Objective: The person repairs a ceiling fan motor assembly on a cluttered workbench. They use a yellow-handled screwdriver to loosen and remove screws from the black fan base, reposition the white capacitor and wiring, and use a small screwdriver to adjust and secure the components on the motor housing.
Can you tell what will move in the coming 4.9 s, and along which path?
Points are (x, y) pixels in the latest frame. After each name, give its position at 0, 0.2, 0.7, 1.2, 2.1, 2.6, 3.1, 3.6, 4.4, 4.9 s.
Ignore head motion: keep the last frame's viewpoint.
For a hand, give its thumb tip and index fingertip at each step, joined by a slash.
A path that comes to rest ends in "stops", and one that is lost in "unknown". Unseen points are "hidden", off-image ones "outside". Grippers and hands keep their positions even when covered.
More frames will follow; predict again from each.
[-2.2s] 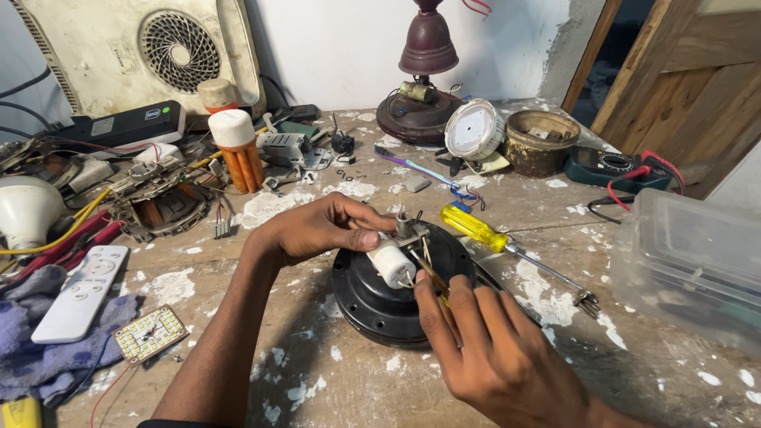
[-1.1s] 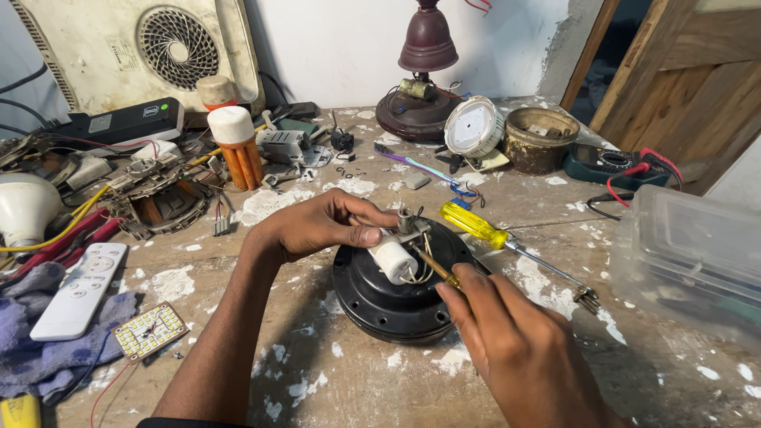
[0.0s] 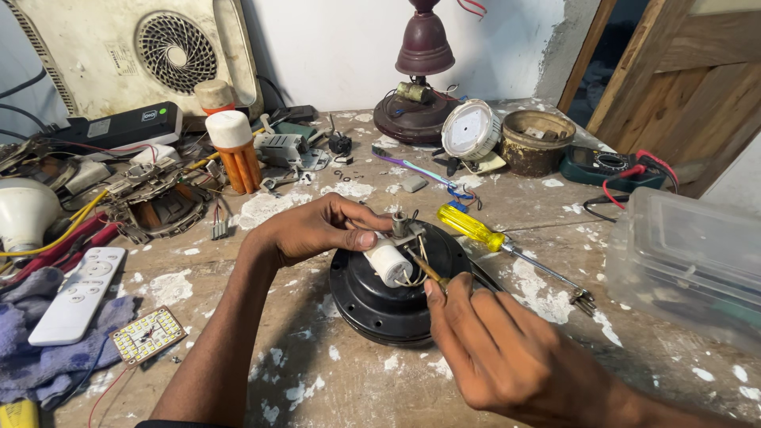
yellow-handled screwdriver with brown shaft: (444, 285) (439, 286) (433, 278) (453, 320) (482, 255) (470, 262) (475, 275) (452, 287) (453, 316) (423, 263)
left hand: (373, 242)/(390, 228) (373, 242)/(389, 229) (371, 243)/(388, 230) (369, 251)/(389, 237) (368, 244)/(386, 231) (368, 244)/(387, 231) (370, 243)/(387, 228) (370, 242)/(389, 227) (364, 243)/(383, 229) (359, 238)/(374, 228)
right hand: (464, 322)/(443, 283) (454, 323)/(440, 285) (471, 316)/(459, 282) (449, 344)/(423, 304) (471, 262)/(458, 238) (472, 277)/(454, 265) (458, 288)/(447, 288) (455, 279)/(456, 324) (438, 279)/(440, 328) (433, 281)/(448, 298)

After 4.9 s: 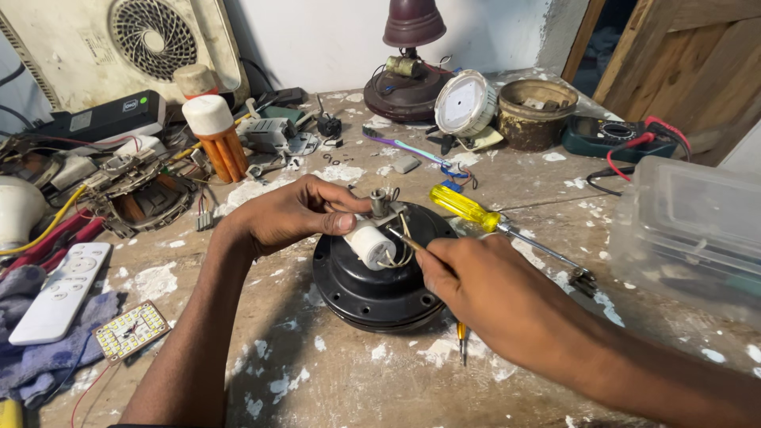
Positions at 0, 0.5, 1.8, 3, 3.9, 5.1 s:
yellow-handled screwdriver with brown shaft: (419, 247) (436, 268) (448, 267) (445, 276) (417, 249) (453, 279)
right hand: (428, 265)/(446, 282) (455, 287)/(445, 241) (417, 262)/(414, 245) (431, 285)/(426, 269) (436, 280)/(450, 252) (437, 283)/(452, 255)

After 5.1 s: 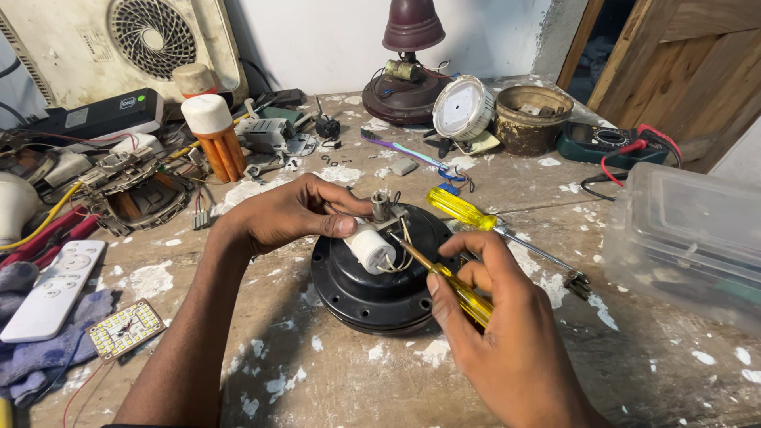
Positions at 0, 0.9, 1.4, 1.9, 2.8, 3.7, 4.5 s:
yellow-handled screwdriver with brown shaft: (449, 281) (437, 261) (450, 273) (460, 271) (443, 278) (405, 251) (427, 280)
right hand: (434, 285)/(449, 257) (457, 289)/(438, 276) (441, 288)/(434, 246) (446, 271)/(451, 248) (432, 273)/(436, 267) (468, 296)/(435, 242) (434, 319)/(431, 276)

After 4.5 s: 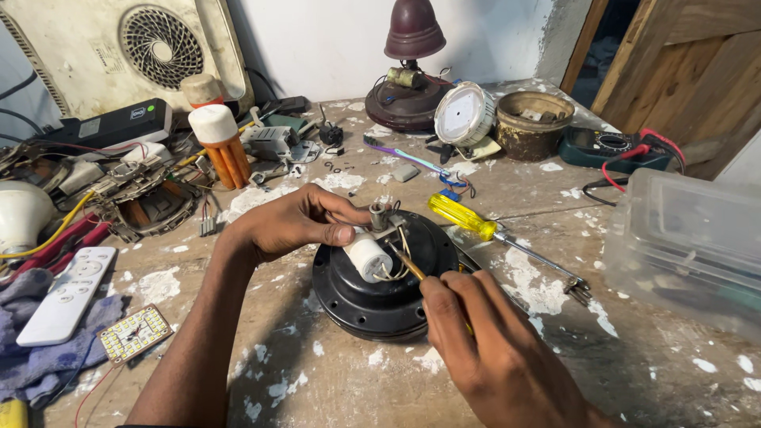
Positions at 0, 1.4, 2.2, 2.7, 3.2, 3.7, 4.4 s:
yellow-handled screwdriver with brown shaft: (428, 285) (427, 273) (451, 282) (426, 275) (445, 290) (441, 291) (482, 281)
right hand: (435, 324)/(431, 282) (430, 299)/(442, 260) (438, 299)/(433, 243) (437, 312)/(439, 270) (468, 317)/(433, 278) (465, 333)/(428, 288) (493, 304)/(452, 271)

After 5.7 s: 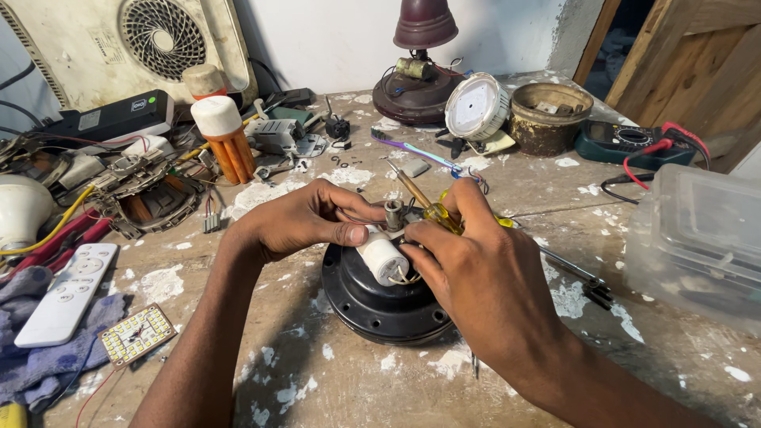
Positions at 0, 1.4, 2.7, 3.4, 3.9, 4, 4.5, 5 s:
yellow-handled screwdriver with brown shaft: (435, 212) (429, 222) (419, 228) (415, 227) (429, 224) (427, 225) (393, 234) (432, 226)
right hand: (408, 256)/(413, 233) (408, 256)/(418, 242) (431, 265)/(415, 238) (428, 252)/(425, 246) (413, 259)/(417, 240) (429, 263)/(416, 241) (432, 261)/(439, 264) (410, 259)/(420, 249)

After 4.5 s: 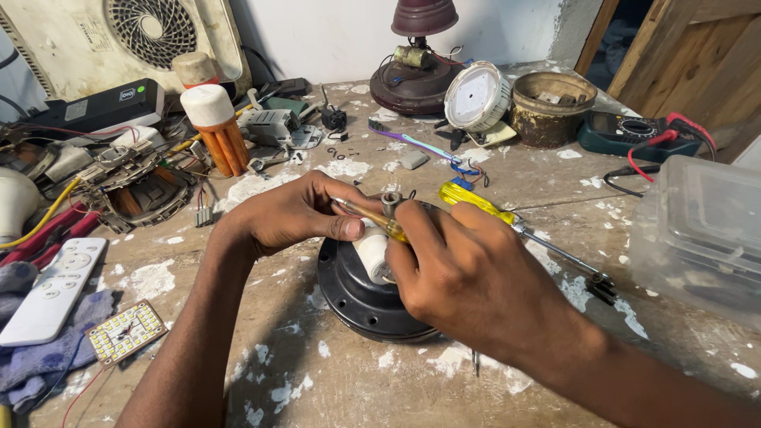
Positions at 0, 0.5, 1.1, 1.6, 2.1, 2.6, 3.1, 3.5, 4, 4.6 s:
yellow-handled screwdriver with brown shaft: (391, 228) (431, 220) (406, 226) (428, 218) (404, 225) (430, 215) (407, 223) (425, 222) (429, 221) (441, 230)
white cylindrical capacitor with bracket: (373, 253) (377, 254) (376, 253) (378, 254) (376, 254) (378, 255) (378, 254) (380, 256) (382, 256) (386, 265)
left hand: (360, 234)/(382, 215) (360, 233)/(379, 215) (362, 233)/(386, 216) (362, 232)/(383, 214) (361, 234)/(385, 218) (361, 232)/(382, 214) (363, 231)/(385, 217) (363, 232)/(384, 213) (364, 237)/(385, 213) (342, 235)/(373, 190)
right hand: (431, 256)/(438, 258) (408, 253)/(419, 243) (431, 254)/(425, 245) (411, 250)/(422, 241) (427, 251)/(423, 241) (410, 251)/(421, 237) (432, 257)/(426, 242) (430, 249)/(419, 236) (412, 258)/(414, 239) (423, 261)/(423, 243)

